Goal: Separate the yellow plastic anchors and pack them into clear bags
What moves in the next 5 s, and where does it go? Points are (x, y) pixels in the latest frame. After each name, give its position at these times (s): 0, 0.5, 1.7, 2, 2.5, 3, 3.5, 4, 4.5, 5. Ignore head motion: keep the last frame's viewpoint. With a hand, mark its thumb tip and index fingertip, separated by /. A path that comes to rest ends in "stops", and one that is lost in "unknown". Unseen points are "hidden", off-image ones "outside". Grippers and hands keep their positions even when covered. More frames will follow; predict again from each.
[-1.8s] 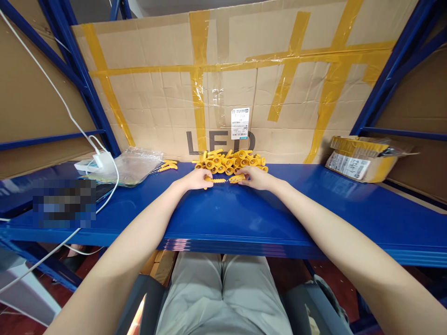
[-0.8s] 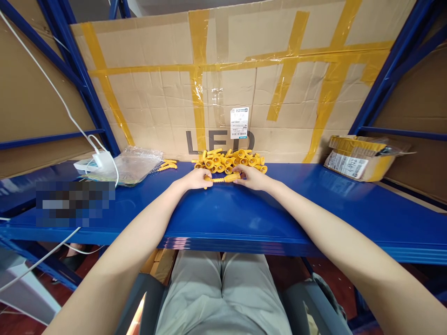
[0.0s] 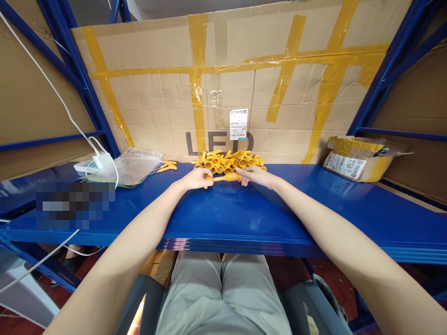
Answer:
yellow T-handled corkscrew-like anchor: (217, 179) (218, 179) (219, 178) (218, 178) (218, 178) (218, 177) (219, 177) (219, 175) (222, 173) (224, 171)
yellow plastic sleeve: (233, 177) (232, 177) (235, 178) (236, 177) (235, 178) (235, 177) (236, 178) (237, 178) (240, 177) (242, 174)
left hand: (212, 183)/(212, 182) (211, 183)/(211, 182) (215, 182)/(215, 180) (216, 183)/(214, 179) (219, 182)/(213, 179) (222, 182)/(214, 178) (224, 182)/(215, 175) (224, 181)/(216, 173) (225, 179)/(217, 171) (223, 178)/(220, 162)
right hand: (233, 169)/(241, 182) (235, 183)/(236, 178) (228, 175)/(236, 178) (229, 184)/(236, 178) (228, 182)/(232, 180) (230, 182)/(235, 180) (231, 177)/(238, 184) (232, 175)/(237, 182) (234, 171)/(232, 176) (237, 169)/(237, 170)

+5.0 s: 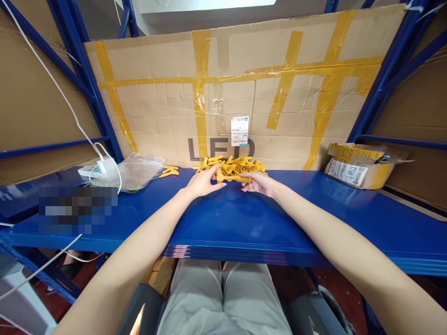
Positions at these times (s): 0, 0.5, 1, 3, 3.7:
yellow T-handled corkscrew-like anchor: (226, 177) (224, 147) hidden hidden hidden
yellow plastic sleeve: (244, 180) (238, 148) hidden hidden hidden
left hand: (225, 184)/(221, 168) (212, 182)/(210, 185) (213, 183)/(212, 187) (195, 178)/(192, 176) (174, 178)/(168, 173)
right hand: (239, 175)/(238, 176) (235, 148)/(236, 145) (219, 153)/(220, 156) unknown

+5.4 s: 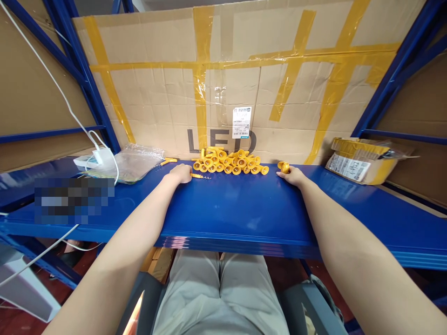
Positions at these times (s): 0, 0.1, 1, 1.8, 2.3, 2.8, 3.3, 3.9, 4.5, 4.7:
yellow T-handled corkscrew-like anchor: (198, 176) (201, 176) (216, 180) stops
yellow plastic sleeve: (284, 168) (283, 169) (240, 177) (234, 179) stops
left hand: (187, 178)/(191, 175) (192, 178)/(193, 175) (208, 183)/(209, 179) (210, 184)/(212, 183) stops
right hand: (275, 173)/(280, 171) (276, 174)/(280, 170) (244, 183)/(235, 177) (234, 184)/(228, 182) (235, 187)/(229, 172) (232, 185)/(234, 181) (232, 186)/(235, 178) (230, 188)/(235, 179) (227, 181)/(235, 183) (229, 187)/(236, 177)

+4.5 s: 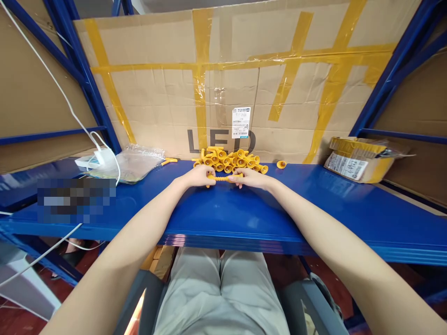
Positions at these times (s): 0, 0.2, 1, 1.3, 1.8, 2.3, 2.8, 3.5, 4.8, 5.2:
left hand: (213, 182)/(214, 181) (213, 182)/(214, 181) (214, 182)/(214, 181) (215, 182)/(215, 181) (215, 181)/(215, 179) (220, 182)/(214, 179) (220, 182)/(214, 179) (221, 181)/(214, 180) (223, 182)/(213, 178) (225, 182)/(216, 175)

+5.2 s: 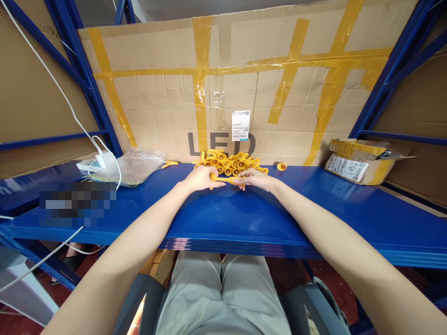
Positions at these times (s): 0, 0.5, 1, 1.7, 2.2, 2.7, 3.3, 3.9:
yellow T-handled corkscrew-like anchor: (219, 179) (222, 178) (223, 171) (226, 145) hidden hidden hidden hidden
yellow plastic sleeve: (237, 181) (240, 181) (240, 174) (238, 148) hidden hidden hidden hidden
left hand: (226, 184)/(216, 178) (227, 183)/(217, 176) (226, 180)/(220, 164) (218, 180)/(215, 182) (219, 181)/(215, 183) (215, 179)/(212, 182) (211, 178)/(209, 182) (211, 178)/(208, 182)
right hand: (233, 182)/(237, 186) (235, 178)/(235, 183) (233, 172)/(238, 176) (235, 152)/(230, 148) (253, 146)/(252, 141) (276, 168)/(278, 169) (281, 168)/(284, 169) (280, 175)/(283, 175)

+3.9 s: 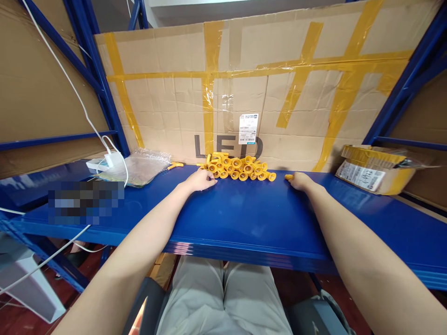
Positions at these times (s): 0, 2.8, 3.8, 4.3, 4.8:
yellow T-handled corkscrew-like anchor: (175, 166) hidden (209, 182) (214, 182) (219, 185)
yellow plastic sleeve: (290, 178) (287, 179) (284, 182) (253, 182) (249, 184)
left hand: (217, 181)/(213, 184) (200, 179)/(197, 181) (202, 185)/(204, 183) (208, 186)/(209, 183) (214, 189)/(214, 185)
right hand: (288, 181)/(291, 180) (285, 182)/(287, 180) (282, 185)/(286, 187) (252, 189)/(248, 184) (248, 190)/(245, 184)

